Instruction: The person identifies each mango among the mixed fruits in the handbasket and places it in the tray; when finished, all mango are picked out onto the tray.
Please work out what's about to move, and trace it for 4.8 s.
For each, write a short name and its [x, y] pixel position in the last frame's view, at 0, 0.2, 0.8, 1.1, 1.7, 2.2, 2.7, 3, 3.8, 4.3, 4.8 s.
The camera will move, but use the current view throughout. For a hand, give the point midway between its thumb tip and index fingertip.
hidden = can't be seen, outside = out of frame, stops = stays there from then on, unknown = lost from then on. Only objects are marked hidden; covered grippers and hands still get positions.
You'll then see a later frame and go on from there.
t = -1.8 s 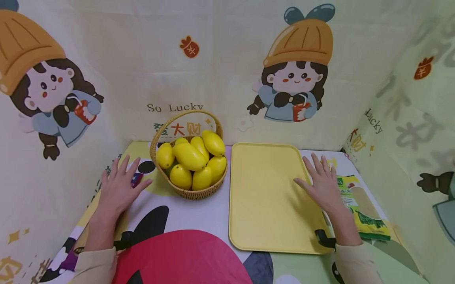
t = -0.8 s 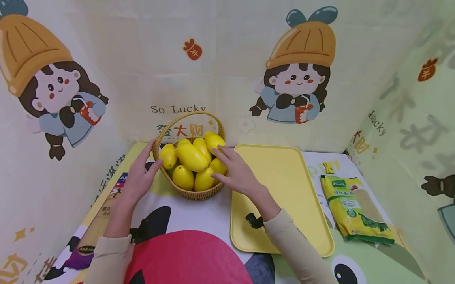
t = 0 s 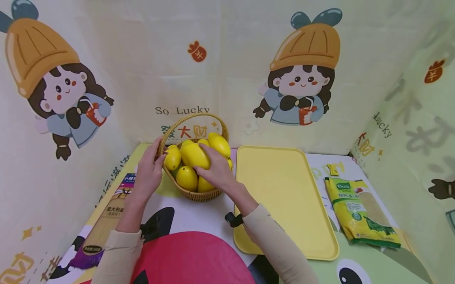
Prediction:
yellow mango: [195, 156] [204, 152] [254, 150] [257, 160] [248, 157] [244, 155] stops
yellow mango: [220, 145] [220, 145] [220, 145] [220, 145] [220, 145] [220, 145] [220, 145] [220, 145] [218, 144] [224, 145] [239, 145]
right hand: [196, 155] [205, 153] [255, 150] [258, 160] [252, 158] [250, 157] [249, 152] [236, 147] [217, 143] [226, 146] [243, 146]

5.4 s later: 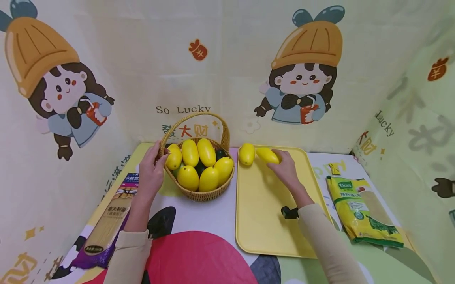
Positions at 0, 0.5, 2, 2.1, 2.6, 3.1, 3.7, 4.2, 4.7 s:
yellow mango: [268, 156] [269, 160] [261, 153] stops
yellow mango: [209, 179] [209, 179] [209, 179] [209, 179] [209, 179] [207, 180] [213, 176] [232, 173] [262, 159]
right hand: [271, 157] [274, 160] [261, 152] [254, 151] [218, 164] [202, 178] [210, 174] [235, 173] [265, 160]

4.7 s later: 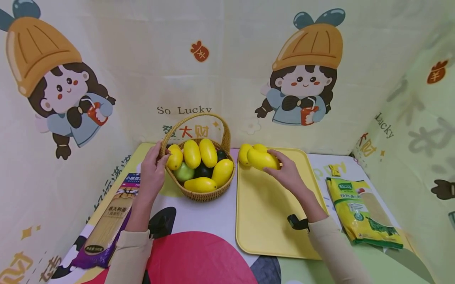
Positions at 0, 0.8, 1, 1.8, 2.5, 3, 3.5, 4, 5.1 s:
yellow mango: [262, 160] [284, 165] [284, 165] [278, 156] stops
left hand: [162, 147] [161, 146] [162, 146] [162, 146] [163, 146] [165, 142] stops
right hand: [266, 161] [289, 163] [290, 163] [290, 155] [279, 152] [247, 158] [225, 162] [217, 168] [230, 167]

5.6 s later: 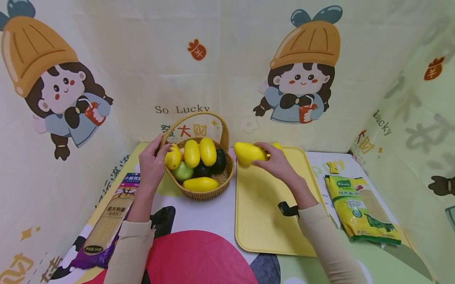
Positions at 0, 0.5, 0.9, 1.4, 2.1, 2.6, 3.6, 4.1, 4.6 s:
yellow mango: [250, 153] [284, 146] [299, 150] [295, 155] [297, 157] [296, 154] [299, 157] stops
right hand: [253, 154] [289, 147] [305, 150] [301, 155] [304, 153] [292, 150] [222, 172] [202, 185] [195, 185]

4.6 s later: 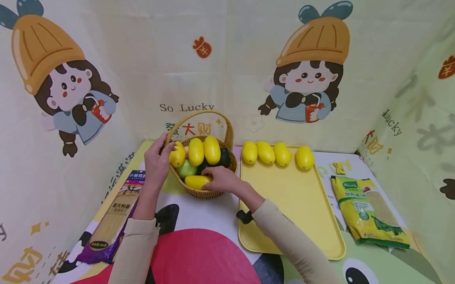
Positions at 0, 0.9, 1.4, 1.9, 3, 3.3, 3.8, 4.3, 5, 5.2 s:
yellow mango: [199, 182] [205, 178] [223, 171] [246, 173] [252, 176] stops
right hand: [199, 184] [206, 178] [224, 172] [247, 174] [254, 171] [248, 163] [220, 156] [210, 153] [215, 152] [217, 151]

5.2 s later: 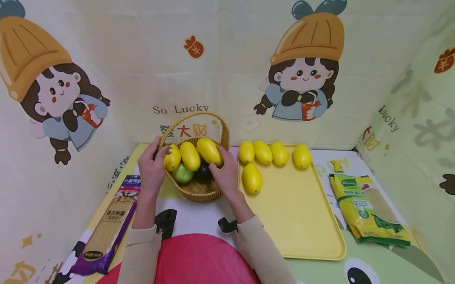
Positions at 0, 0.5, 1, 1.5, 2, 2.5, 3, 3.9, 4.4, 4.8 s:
yellow mango: [209, 151] [217, 155] [242, 158] [270, 166] [269, 177] stops
right hand: [213, 153] [222, 157] [249, 162] [277, 170] [274, 179] [277, 176] [275, 173] [224, 163] [205, 162] [192, 159]

